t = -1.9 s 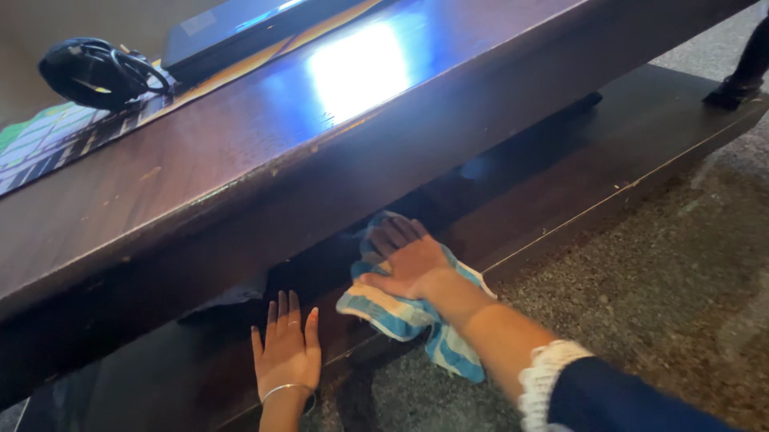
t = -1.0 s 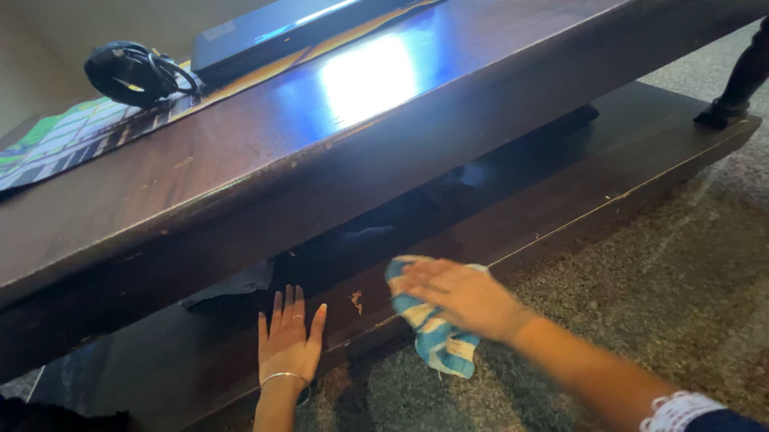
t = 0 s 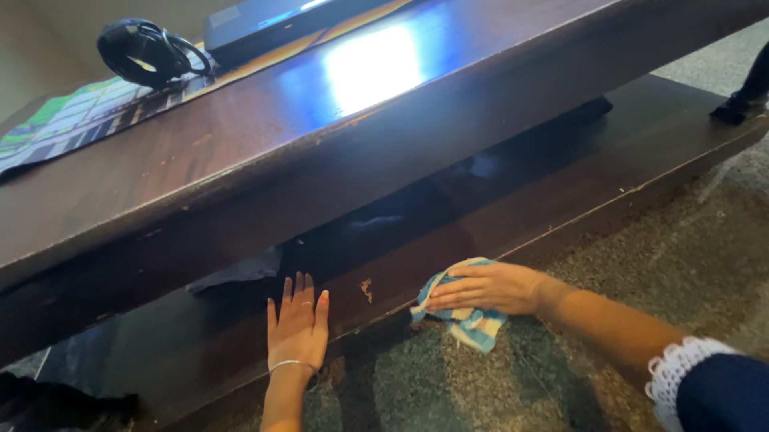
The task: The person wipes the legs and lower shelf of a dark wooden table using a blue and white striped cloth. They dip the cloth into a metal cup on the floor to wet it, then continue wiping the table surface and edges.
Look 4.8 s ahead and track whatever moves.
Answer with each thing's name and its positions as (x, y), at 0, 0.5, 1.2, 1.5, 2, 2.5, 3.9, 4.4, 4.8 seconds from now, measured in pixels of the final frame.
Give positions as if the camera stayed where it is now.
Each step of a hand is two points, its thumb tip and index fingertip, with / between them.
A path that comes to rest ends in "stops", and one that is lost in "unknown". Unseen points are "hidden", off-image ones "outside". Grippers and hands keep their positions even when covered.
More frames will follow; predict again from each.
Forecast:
blue and white striped cloth: (463, 306) (410, 330) (447, 301) (404, 333) (441, 293) (365, 309) (406, 236) (379, 213) (495, 193)
left hand: (325, 295)/(304, 274) (313, 285)/(303, 267) (319, 286)/(310, 270) (313, 287)/(309, 270) (325, 294)/(303, 273) (325, 296)/(300, 274) (353, 259)/(358, 229) (275, 125)/(264, 76) (295, 135)/(255, 66)
right hand: (473, 297)/(428, 302) (390, 354)/(338, 360) (450, 310)/(401, 321) (363, 353)/(310, 363) (454, 292)/(422, 252) (357, 318)/(347, 275) (421, 179)/(433, 161) (396, 186)/(384, 155) (451, 108)/(471, 96)

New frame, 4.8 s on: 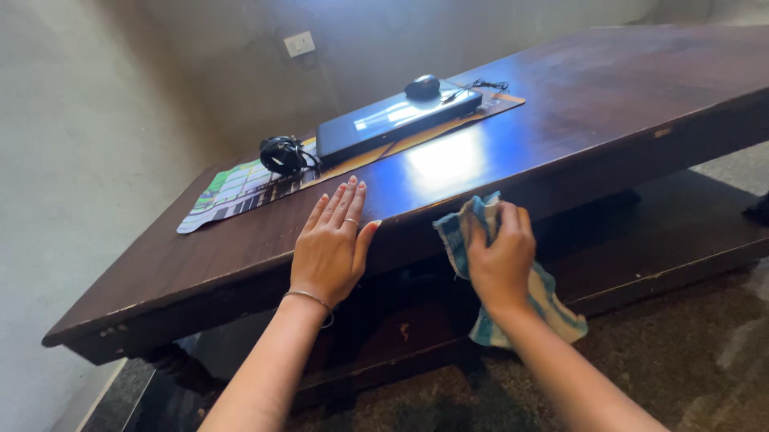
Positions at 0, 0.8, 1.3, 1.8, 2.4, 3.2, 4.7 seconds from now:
blue and white striped cloth: (499, 274) (461, 281) (435, 295) (525, 254) (509, 276) (519, 268) (329, 296)
left hand: (374, 222)/(359, 183) (371, 222)/(359, 190) (369, 222)/(358, 197) (370, 222)/(359, 200) (371, 221)/(359, 200) (371, 221)/(360, 203) (262, 187)/(269, 162)
right hand: (472, 214)/(487, 208) (468, 209)/(489, 209) (458, 245)/(452, 227) (477, 225)/(483, 204) (536, 217)/(543, 209) (556, 177)/(571, 182) (326, 221)/(330, 197)

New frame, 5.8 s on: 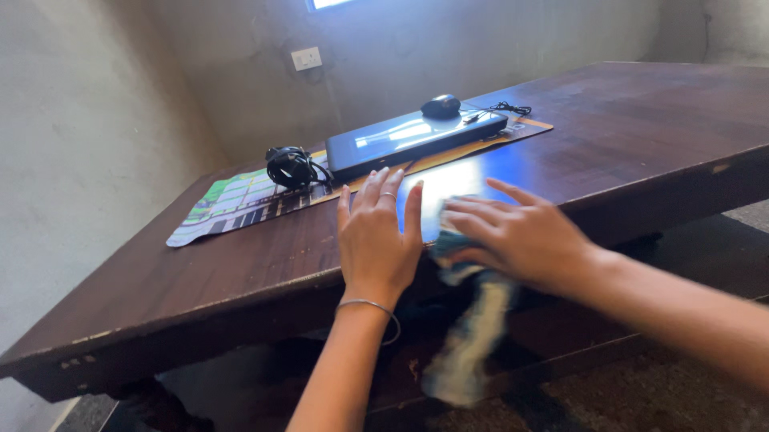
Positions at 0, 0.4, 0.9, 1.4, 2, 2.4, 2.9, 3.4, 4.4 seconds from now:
blue and white striped cloth: (475, 300) (584, 267) (568, 279) (587, 240) (609, 253) (502, 255) (662, 249) (662, 230) (570, 303)
left hand: (418, 187)/(398, 168) (444, 180)/(399, 174) (450, 189)/(394, 173) (442, 200)/(386, 178) (448, 187)/(397, 177) (462, 181)/(407, 181) (546, 194)/(499, 171) (534, 169)/(501, 156) (512, 244)/(506, 203)
right hand: (460, 260)/(454, 216) (526, 247)/(524, 199) (539, 231)/(533, 196) (512, 196)/(505, 183) (603, 204)/(588, 175) (504, 246)/(491, 212) (687, 197)/(685, 162) (551, 198)/(542, 175) (569, 259)/(564, 247)

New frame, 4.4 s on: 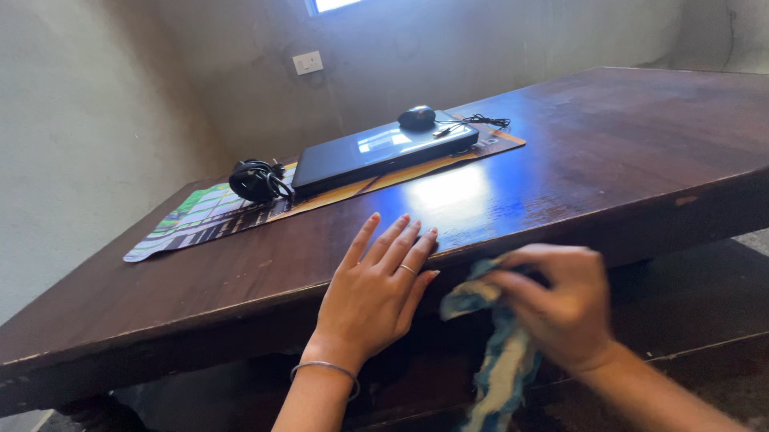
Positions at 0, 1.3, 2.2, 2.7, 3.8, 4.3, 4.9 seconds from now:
blue and white striped cloth: (502, 336) (579, 331) (550, 317) (574, 343) (479, 420) outside outside
left hand: (435, 272)/(432, 227) (431, 270)/(432, 229) (429, 272)/(426, 231) (428, 270)/(425, 230) (409, 388)/(440, 349) outside/(386, 388) outside/(398, 428)
right hand: (506, 287)/(497, 275) (509, 294)/(501, 281) (506, 282)/(497, 271) (594, 257)/(592, 252) (473, 380)/(455, 364) (468, 420)/(439, 404) (447, 427)/(418, 408)

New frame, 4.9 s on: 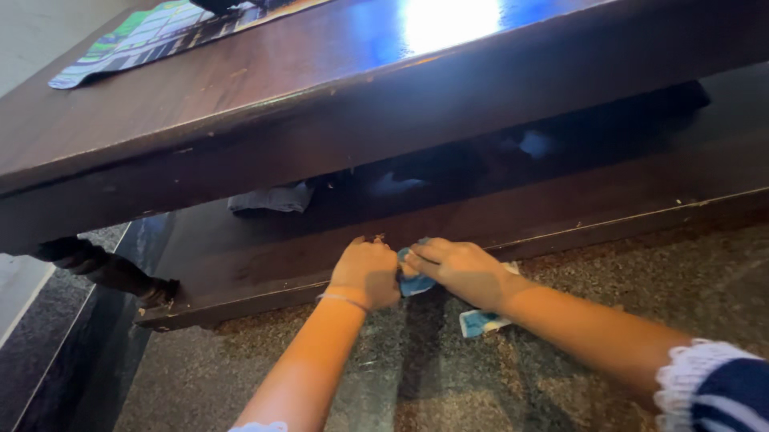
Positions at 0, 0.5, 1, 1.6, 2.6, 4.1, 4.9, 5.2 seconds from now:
blue and white striped cloth: (463, 300) (513, 290) (502, 302) (497, 323) (507, 314) (486, 294) (484, 288) (494, 293)
right hand: (436, 272)/(408, 254) (528, 263)/(497, 251) (520, 285)/(511, 286) (447, 283)/(446, 279) (485, 273)/(476, 270) (434, 275)/(424, 242) (444, 273)/(406, 246) (495, 263)/(468, 240)

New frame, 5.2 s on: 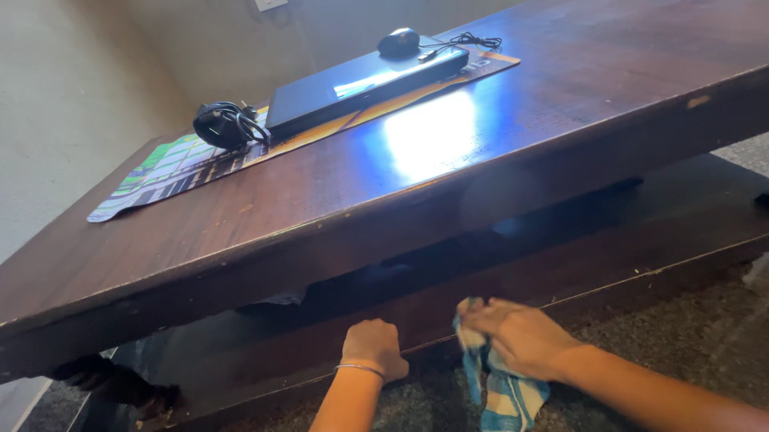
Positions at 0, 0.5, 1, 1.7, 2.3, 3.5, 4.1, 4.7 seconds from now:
blue and white striped cloth: (499, 372) (476, 367) (527, 340) (513, 343) (491, 352) (570, 342) (539, 357) (543, 351)
left hand: (393, 364)/(385, 355) (400, 348)/(388, 344) (425, 338)/(392, 321) (436, 353)/(421, 306) (437, 355)/(423, 309) (445, 347)/(432, 306) stops
right hand: (493, 340)/(464, 320) (402, 339)/(395, 307) (523, 294)/(519, 267) (508, 305)/(498, 276) (463, 315)/(448, 294) (581, 327)/(554, 285) (510, 352)/(488, 306) (508, 354)/(492, 295)

